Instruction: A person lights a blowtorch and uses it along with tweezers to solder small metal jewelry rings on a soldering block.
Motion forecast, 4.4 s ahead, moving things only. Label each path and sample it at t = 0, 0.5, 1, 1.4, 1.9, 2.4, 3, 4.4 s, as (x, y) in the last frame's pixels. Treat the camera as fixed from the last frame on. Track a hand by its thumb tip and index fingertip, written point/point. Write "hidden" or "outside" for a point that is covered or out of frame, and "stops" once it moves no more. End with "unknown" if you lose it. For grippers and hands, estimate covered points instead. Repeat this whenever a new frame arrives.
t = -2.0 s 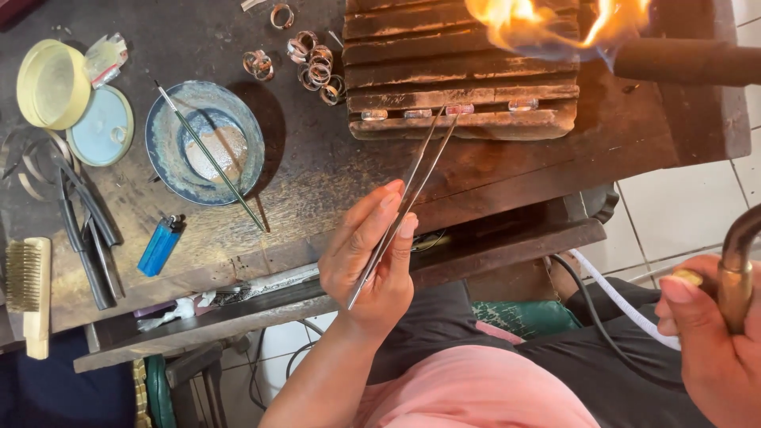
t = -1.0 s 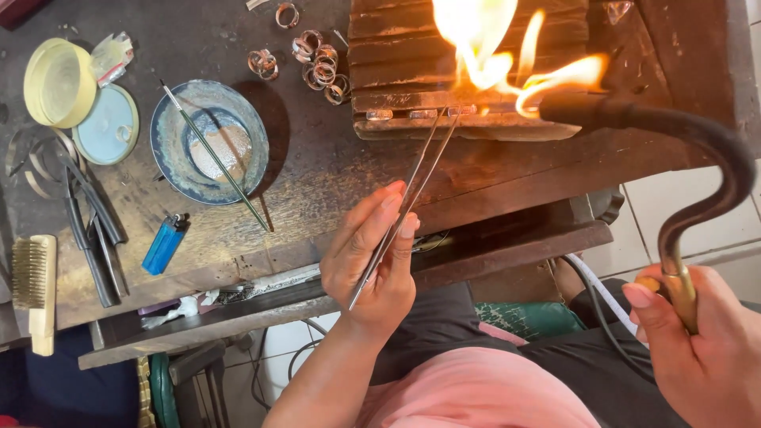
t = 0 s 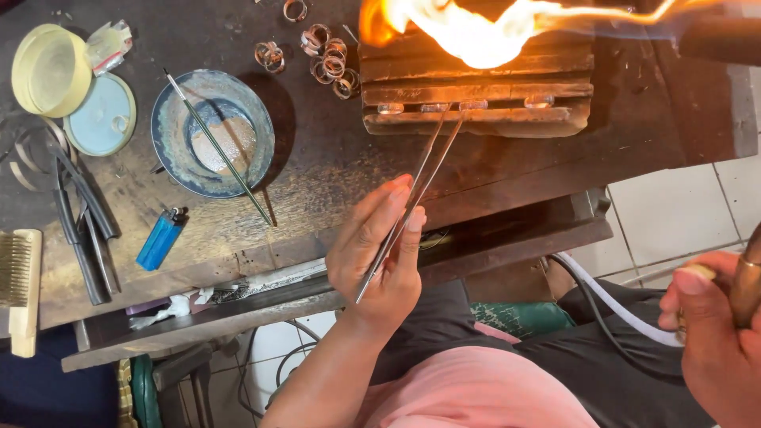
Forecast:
long metal tweezers: (408, 206) (422, 202) (402, 205) (404, 206) (393, 212) (413, 216) (422, 201) (413, 191)
curved-neck blowtorch: (753, 256) (725, 225) (708, 218) (717, 234) (722, 239) (721, 252) (729, 236) (756, 234)
left hand: (417, 214)/(405, 194) (428, 211)/(418, 193) (410, 214)/(395, 195) (416, 213)/(398, 194) (404, 222)/(384, 203) (426, 222)/(406, 206) (432, 210)/(412, 192) (424, 199)/(407, 180)
right hand: (690, 264)/(676, 293) (662, 272)/(660, 284) (645, 289)/(649, 294) (648, 292)/(651, 299) (653, 301)/(655, 308) (649, 310)/(653, 311) (654, 304)/(662, 301) (694, 304)/(713, 292)

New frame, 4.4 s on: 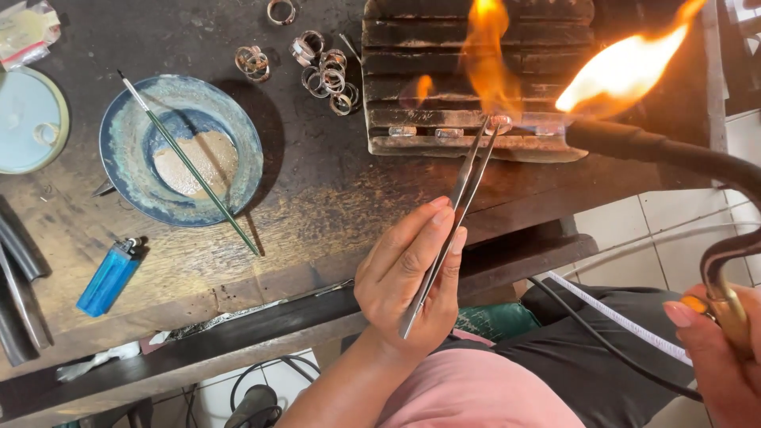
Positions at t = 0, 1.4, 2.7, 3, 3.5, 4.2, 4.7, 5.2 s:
curved-neck blowtorch: (725, 250) (727, 263) (733, 268) (717, 266) (717, 266) (712, 266) (718, 277) (724, 278)
right hand: (677, 313)/(689, 301) (678, 315)/(687, 310) (679, 314)/(686, 319) (668, 320)/(682, 309) (667, 317)/(685, 301) (667, 319)/(680, 304) (670, 322)/(686, 309) (670, 321)/(685, 314)

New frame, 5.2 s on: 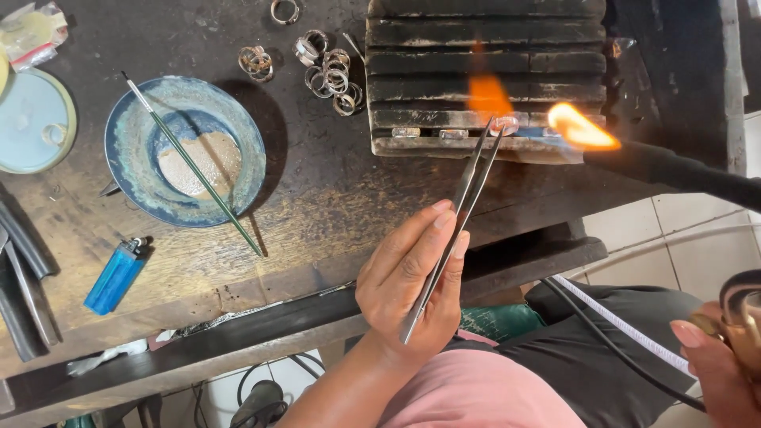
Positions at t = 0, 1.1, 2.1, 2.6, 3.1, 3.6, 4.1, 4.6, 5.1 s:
curved-neck blowtorch: (738, 284) (742, 285) (744, 287) (728, 276) (725, 272) stops

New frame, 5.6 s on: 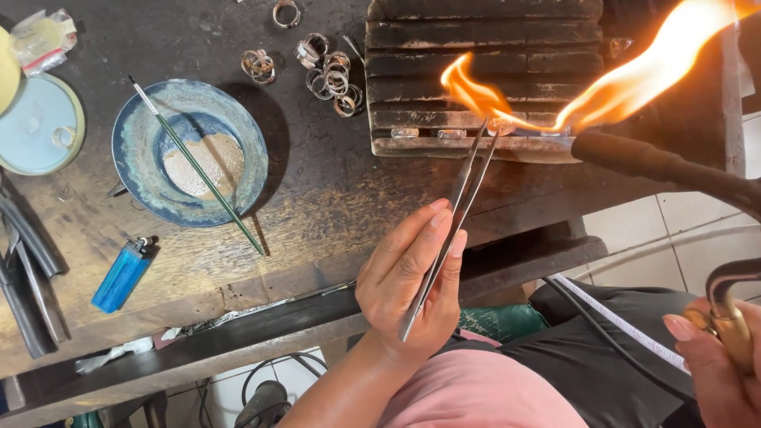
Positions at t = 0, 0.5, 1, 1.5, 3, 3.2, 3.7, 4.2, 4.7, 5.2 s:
long metal tweezers: (451, 228) (447, 228) (448, 228) (456, 226) (456, 228) (457, 228) (407, 262) (381, 273) (416, 251) (449, 227)
curved-neck blowtorch: (725, 271) (729, 272) (747, 276) (721, 261) (727, 265) (725, 267) outside (751, 237) (722, 215) (720, 215)
left hand: (459, 239)/(445, 219) (454, 240)/(440, 220) (455, 239)/(441, 220) (464, 236)/(452, 216) (465, 236)/(452, 216) (463, 237)/(453, 216) (410, 274)/(401, 259) (384, 281)/(374, 270) (425, 255)/(413, 241) (456, 235)/(445, 217)
right hand: (675, 324)/(695, 308) (680, 324)/(698, 312) (688, 320)/(696, 325) (669, 320)/(683, 312) (674, 320)/(686, 314) (673, 321)/(688, 312) (694, 301)/(690, 289) (673, 296)/(672, 287) (652, 290)/(653, 289) (650, 288)/(650, 289)

